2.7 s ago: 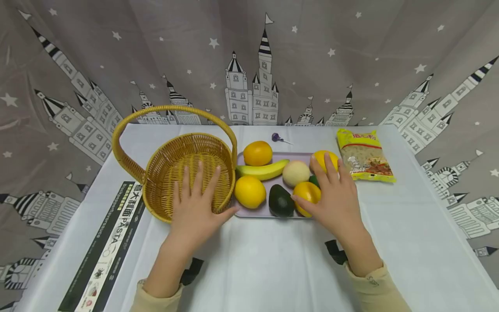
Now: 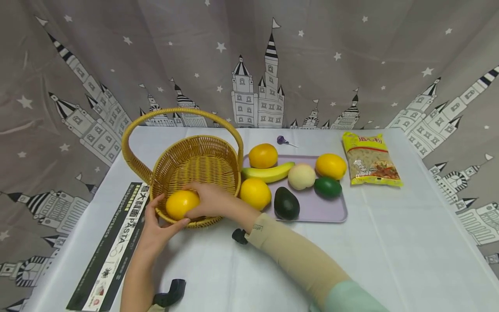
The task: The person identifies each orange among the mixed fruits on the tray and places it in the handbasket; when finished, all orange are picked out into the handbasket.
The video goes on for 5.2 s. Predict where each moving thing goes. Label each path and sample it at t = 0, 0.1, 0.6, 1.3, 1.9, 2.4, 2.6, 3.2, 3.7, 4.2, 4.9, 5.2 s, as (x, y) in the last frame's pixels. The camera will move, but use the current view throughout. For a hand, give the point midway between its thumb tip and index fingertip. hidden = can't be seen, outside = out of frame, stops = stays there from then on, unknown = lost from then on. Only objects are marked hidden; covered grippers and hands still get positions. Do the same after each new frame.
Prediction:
orange: (182, 205) (184, 205) (192, 203) stops
orange: (331, 167) (331, 167) (331, 167) (331, 167) (331, 167) (330, 166) (331, 166) (331, 166) (335, 162) (325, 154) (271, 172) (245, 181)
right hand: (175, 201) (177, 202) (183, 185) (257, 146) (335, 140) (329, 156) (326, 158) (326, 160) (330, 156) (319, 149) (264, 168) (238, 179)

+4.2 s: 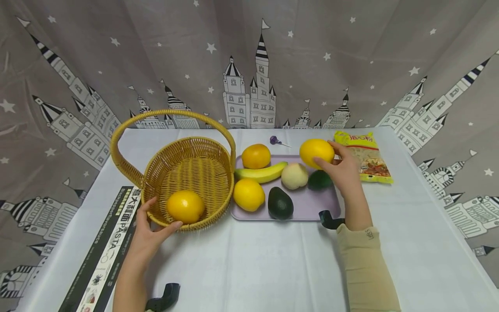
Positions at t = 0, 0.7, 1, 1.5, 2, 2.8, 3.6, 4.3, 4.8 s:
orange: (317, 153) (263, 173) (238, 182) (210, 192) (206, 194) (208, 201) stops
right hand: (311, 148) (257, 169) (231, 180) (201, 189) (196, 191) (192, 199) (234, 176) (231, 189) (233, 186)

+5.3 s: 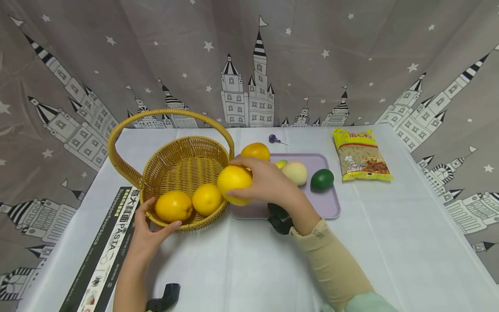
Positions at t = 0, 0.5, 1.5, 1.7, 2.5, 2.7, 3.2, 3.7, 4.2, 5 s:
orange: (235, 185) (198, 173) stops
right hand: (219, 178) (185, 166) (182, 164) (183, 164) (174, 157) (189, 151) (241, 131) (252, 140) (246, 148) (245, 151)

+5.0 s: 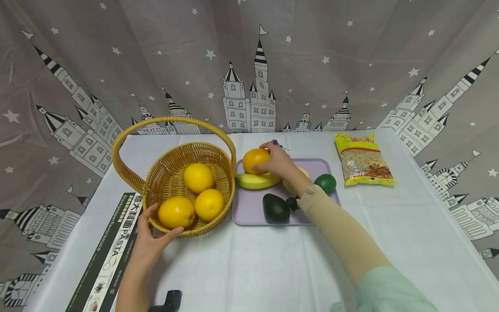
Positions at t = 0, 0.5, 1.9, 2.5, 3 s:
orange: (257, 161) (256, 158) (175, 181) (171, 182) (173, 175)
right hand: (247, 157) (247, 155) (167, 176) (161, 178) (167, 177)

